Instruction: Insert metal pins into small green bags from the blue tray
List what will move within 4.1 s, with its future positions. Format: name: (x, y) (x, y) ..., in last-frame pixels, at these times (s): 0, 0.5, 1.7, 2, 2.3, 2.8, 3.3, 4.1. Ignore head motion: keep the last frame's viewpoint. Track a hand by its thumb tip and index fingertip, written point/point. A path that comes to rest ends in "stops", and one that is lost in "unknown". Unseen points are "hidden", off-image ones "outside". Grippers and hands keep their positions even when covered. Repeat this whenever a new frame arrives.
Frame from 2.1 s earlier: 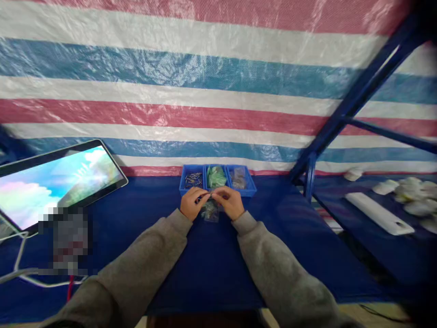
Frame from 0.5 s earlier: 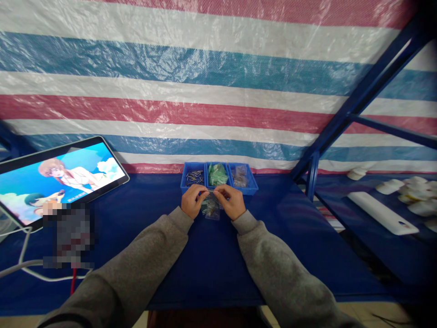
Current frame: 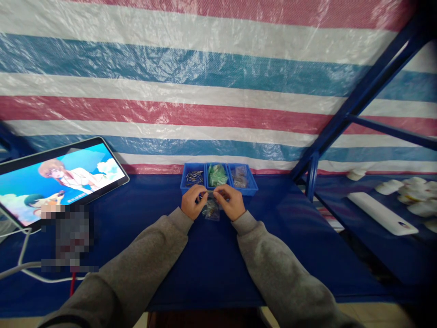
right hand: (215, 194)/(214, 194) (215, 194)/(212, 194) (216, 193)/(214, 196) (217, 190)/(216, 193) (219, 188)/(217, 196) (215, 192)/(214, 196) (220, 187)/(214, 189) (221, 187)/(216, 189)

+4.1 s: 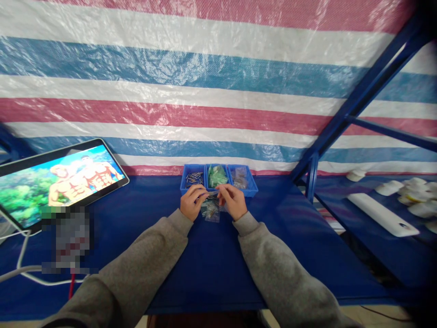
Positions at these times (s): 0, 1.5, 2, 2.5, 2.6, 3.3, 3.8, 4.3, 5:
left hand: (207, 195)/(209, 194) (206, 196)/(204, 204) (207, 196)/(209, 195) (204, 197)/(208, 194) (206, 198)/(210, 193) (203, 195)/(206, 188) (207, 197)/(208, 195) (204, 196)/(209, 191) (206, 196)/(206, 189)
right hand: (221, 188)/(216, 190) (215, 193)/(216, 199) (221, 188)/(217, 196) (213, 195)/(216, 201) (214, 195)/(216, 201) (215, 194)/(215, 197) (221, 188)/(216, 189) (215, 193)/(215, 196) (213, 196)/(212, 192)

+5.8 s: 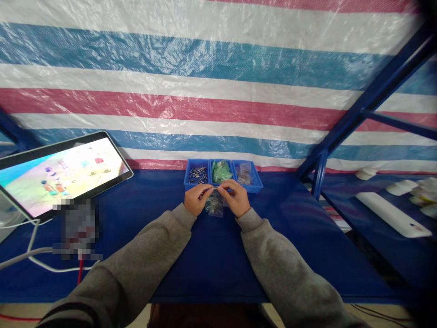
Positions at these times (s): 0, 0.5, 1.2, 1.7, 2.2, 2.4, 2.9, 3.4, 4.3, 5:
small clear plastic bag: (216, 192) (217, 189) (231, 197) (227, 201) hidden hidden hidden hidden hidden hidden
right hand: (220, 189)/(218, 192) (223, 184)/(219, 190) (233, 179)/(232, 182) (224, 186)/(222, 186) (219, 195)/(216, 195) (217, 195)/(217, 196) (216, 192)/(215, 192) (218, 188)/(216, 190) (219, 188)/(220, 198) (217, 191)/(216, 194)

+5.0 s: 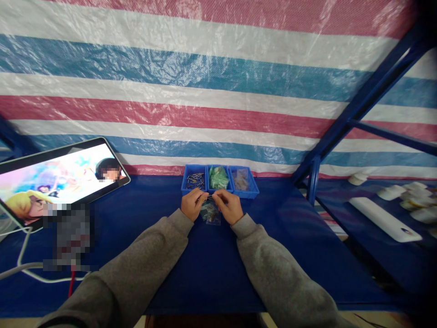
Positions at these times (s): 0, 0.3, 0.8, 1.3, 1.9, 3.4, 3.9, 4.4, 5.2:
left hand: (206, 194)/(207, 200) (209, 198)/(208, 199) (211, 200)/(213, 196) (208, 196)/(206, 199) (208, 196)/(210, 195) (206, 196)/(212, 189) (207, 196)/(208, 191) (209, 197)/(209, 194) (211, 199)/(212, 195)
right hand: (214, 197)/(213, 200) (213, 197)/(215, 207) (215, 194)/(218, 206) (214, 196)/(213, 201) (212, 197)/(214, 204) (216, 194)/(216, 201) (212, 200)/(212, 199) (214, 198)/(217, 209) (217, 194)/(217, 204)

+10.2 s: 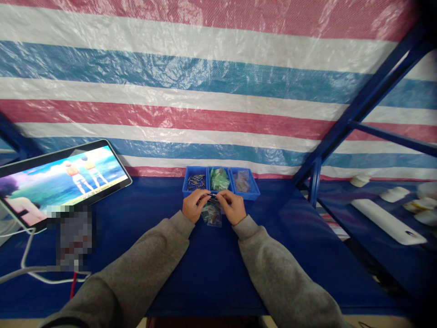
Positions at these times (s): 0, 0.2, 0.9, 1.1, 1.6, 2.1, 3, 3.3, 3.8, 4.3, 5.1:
small clear plastic bag: hidden hidden hidden hidden hidden (214, 214) (214, 214) (214, 214) (214, 213) (216, 198) (215, 200)
left hand: (209, 198)/(210, 194) (208, 196)/(209, 197) (209, 198)/(209, 197) (211, 199)/(212, 198) (209, 197)/(208, 193) (209, 197)/(210, 196) (201, 189)/(205, 184) (201, 192)/(205, 191) (202, 194)/(207, 197) (210, 197)/(211, 190) (213, 202)/(214, 200)
right hand: (218, 196)/(217, 200) (216, 198)/(214, 199) (218, 195)/(218, 205) (221, 193)/(219, 201) (214, 202)/(212, 203) (217, 197)/(215, 200) (211, 203)/(213, 201) (211, 219)/(213, 206) (214, 209)/(216, 209) (220, 194)/(219, 196) (217, 201)/(216, 202)

